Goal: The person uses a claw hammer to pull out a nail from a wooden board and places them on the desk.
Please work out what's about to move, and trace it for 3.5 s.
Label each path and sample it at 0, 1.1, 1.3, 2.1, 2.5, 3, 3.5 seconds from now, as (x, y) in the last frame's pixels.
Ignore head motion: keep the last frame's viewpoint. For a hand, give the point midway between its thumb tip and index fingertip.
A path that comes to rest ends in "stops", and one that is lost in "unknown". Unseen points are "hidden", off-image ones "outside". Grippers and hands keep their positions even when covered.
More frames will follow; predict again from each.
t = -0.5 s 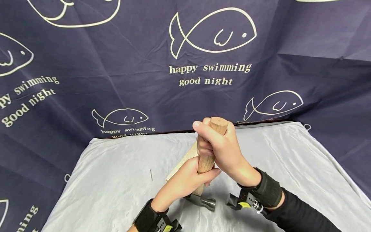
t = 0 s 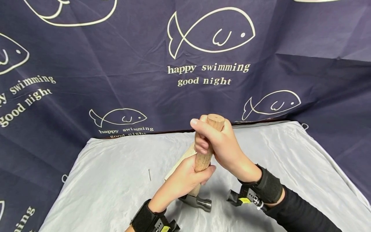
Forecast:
claw hammer with wooden handle: (201, 169) (191, 171) (188, 171) (177, 168) (170, 167) (160, 170) (155, 177)
left hand: (210, 173) (200, 174) (197, 174) (187, 170) (178, 169) (166, 162) (155, 157)
right hand: (198, 131) (187, 137) (186, 134) (194, 131) (208, 129) (219, 130) (223, 134)

